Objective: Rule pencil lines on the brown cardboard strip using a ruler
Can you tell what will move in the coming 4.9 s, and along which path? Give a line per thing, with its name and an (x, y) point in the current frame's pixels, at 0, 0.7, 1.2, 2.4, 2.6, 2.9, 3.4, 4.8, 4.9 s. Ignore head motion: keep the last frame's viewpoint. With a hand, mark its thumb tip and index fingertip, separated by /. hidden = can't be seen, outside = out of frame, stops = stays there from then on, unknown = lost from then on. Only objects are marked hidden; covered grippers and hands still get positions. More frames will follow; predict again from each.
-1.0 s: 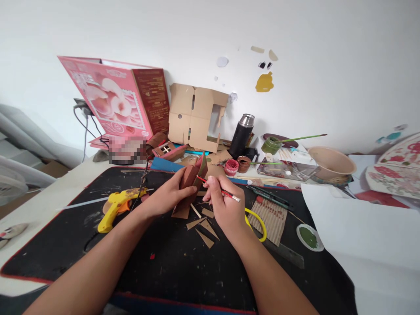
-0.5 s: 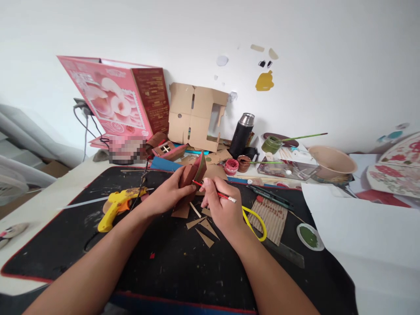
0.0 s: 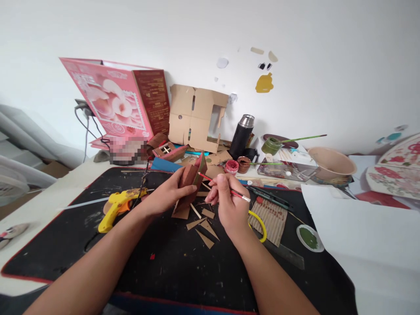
thin red paintbrush: (226, 187) (227, 178) (228, 185) hidden hidden hidden hidden (224, 189) (223, 189)
painted cardboard boat hull: (199, 172) (198, 186) (200, 193) (206, 188) (206, 188) (205, 188) (209, 183) (200, 171) (200, 171)
curved brown cardboard canopy: (189, 175) (190, 178) (194, 185) (203, 177) (202, 177) (202, 177) (203, 175) (192, 166) (192, 167)
left hand: (200, 186)/(198, 168) (199, 190)/(203, 167) (202, 200)/(204, 168) (198, 184)/(201, 174) (195, 178)/(201, 174) (197, 179)/(197, 175) (204, 197)/(199, 170) (187, 183)/(191, 162) (187, 184)/(192, 162)
right hand: (220, 174)/(210, 187) (220, 166)/(216, 169) (213, 169)/(208, 174) (223, 165)/(219, 172) (223, 165)/(220, 173) (221, 166)/(218, 174) (224, 164)/(220, 171) (226, 174)/(213, 188) (222, 173)/(210, 188)

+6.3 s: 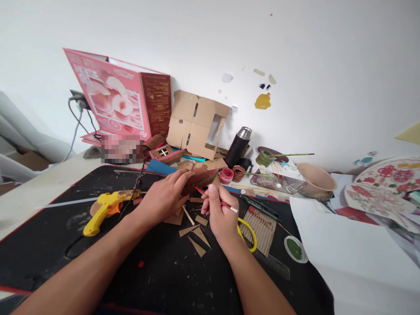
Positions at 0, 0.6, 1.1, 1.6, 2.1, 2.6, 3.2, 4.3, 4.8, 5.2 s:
thin red paintbrush: (217, 200) (221, 195) (223, 193) (216, 199) (225, 192) (215, 199) (226, 192) (231, 190) (242, 187) (235, 188)
curved brown cardboard canopy: hidden hidden hidden hidden hidden hidden hidden (195, 176) (192, 168) (198, 171)
left hand: (186, 192)/(194, 175) (185, 192)/(193, 174) (185, 194)/(193, 176) (185, 193)/(193, 175) (184, 195)/(193, 177) (185, 194)/(192, 178) (185, 195)/(192, 179) (186, 194)/(192, 176) (190, 187)/(187, 166) (195, 193)/(192, 171)
right hand: (212, 184)/(203, 199) (218, 180)/(209, 195) (219, 179)/(212, 194) (209, 185)/(203, 201) (222, 177)/(214, 193) (209, 184)/(203, 200) (222, 176)/(215, 193) (229, 174)/(219, 190) (240, 170)/(229, 179) (234, 170)/(223, 178)

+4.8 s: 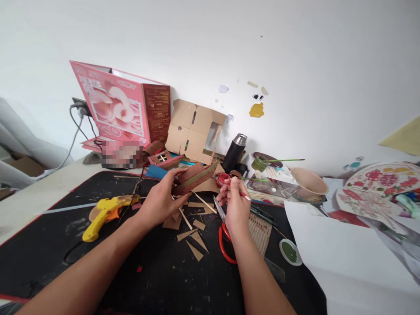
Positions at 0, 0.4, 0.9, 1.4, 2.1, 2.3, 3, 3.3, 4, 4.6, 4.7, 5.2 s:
painted cardboard boat hull: (196, 181) (201, 185) (204, 188) (202, 188) (201, 185) (201, 185) (198, 186) stops
curved brown cardboard canopy: (190, 173) (197, 176) (200, 180) (199, 180) (199, 176) (198, 176) (194, 179) stops
left hand: (188, 191)/(185, 171) (193, 198)/(190, 176) (193, 202)/(194, 179) (191, 201)/(194, 177) (191, 194)/(186, 169) (191, 190)/(188, 170) (184, 175)/(186, 174) (186, 178)/(187, 176) (186, 179)/(186, 178) (184, 178)/(182, 171) (183, 177)/(179, 170) (184, 178)/(180, 175)
right hand: (235, 175)/(225, 183) (230, 175)/(220, 182) (226, 176)/(217, 183) (223, 177)/(216, 185) (223, 177)/(217, 187) (222, 177)/(217, 186) (216, 179)/(212, 186) (215, 180)/(211, 184) stops

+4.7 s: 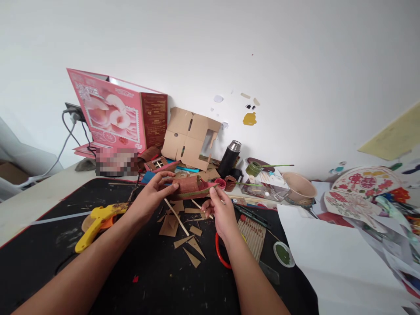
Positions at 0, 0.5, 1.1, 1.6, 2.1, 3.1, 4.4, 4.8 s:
painted cardboard boat hull: (195, 193) (194, 193) (194, 193) (193, 193) (194, 194) (193, 192) (190, 176) (187, 177)
curved brown cardboard canopy: (189, 185) (188, 185) (188, 184) (188, 185) (189, 186) (187, 184) (156, 161) (159, 162)
left hand: (180, 183)/(176, 176) (181, 184)/(177, 181) (182, 183)/(178, 178) (181, 182)/(180, 177) (183, 185)/(181, 179) (180, 181)/(179, 180) (135, 159)/(148, 166) (139, 160)/(152, 166)
right hand: (210, 186)/(205, 188) (210, 186)/(205, 190) (209, 186)/(205, 191) (209, 186)/(205, 191) (208, 187)/(205, 191) (208, 187)/(203, 189) (201, 170)/(199, 174) (193, 173)/(194, 174)

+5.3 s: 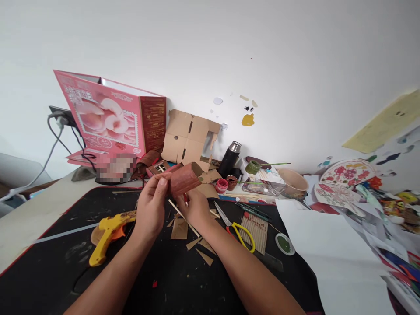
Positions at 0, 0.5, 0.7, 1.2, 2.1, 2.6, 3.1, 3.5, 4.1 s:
curved brown cardboard canopy: (184, 179) (191, 184) (197, 187) (209, 198) (228, 189) (224, 191) (225, 192) (222, 193) (220, 194)
wooden stick: (184, 218) (184, 218) (184, 218) (184, 218) (184, 218) (175, 206) (173, 204) (177, 205) (176, 206)
left hand: (166, 177)/(173, 176) (176, 181)/(180, 181) (186, 183)/(185, 183) (207, 201)/(197, 185) (208, 246)/(213, 216) (207, 231)/(208, 220) (203, 214)/(206, 205) (208, 215)/(209, 216) (208, 212)/(211, 209)
right hand: (174, 195)/(175, 194) (190, 190)/(186, 198) (213, 183)/(206, 185) (222, 189)/(212, 188) (242, 180)/(228, 182) (238, 181)/(225, 185) (238, 181)/(226, 187) (236, 182)/(223, 185) (233, 182)/(220, 186)

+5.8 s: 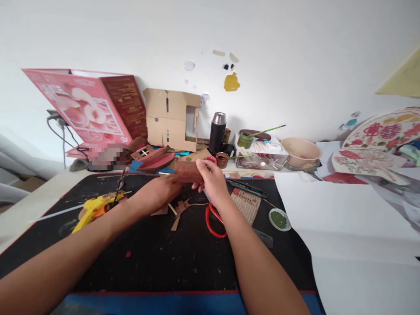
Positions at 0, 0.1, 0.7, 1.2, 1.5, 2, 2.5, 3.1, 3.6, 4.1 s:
wide cardboard offcut: (161, 211) hidden hidden hidden hidden (145, 205) (145, 202) hidden hidden hidden
wooden stick: (173, 209) (167, 214) (154, 190) (154, 190) (138, 223) (126, 222) (122, 228) hidden hidden hidden
left hand: (178, 190)/(185, 191) (174, 195)/(180, 197) (188, 228)/(189, 202) (178, 201)/(186, 199) (155, 191)/(167, 185) (148, 184)/(150, 185) (146, 204)/(148, 192) (138, 191)/(146, 184) (151, 190)/(151, 190) (152, 183)/(155, 184)
right hand: (195, 157)/(192, 165) (195, 157)/(192, 164) (194, 158)/(192, 165) (193, 159)/(192, 165) (193, 159)/(192, 166) (191, 161)/(191, 166) (192, 161)/(192, 166) (190, 162)/(191, 168) stops

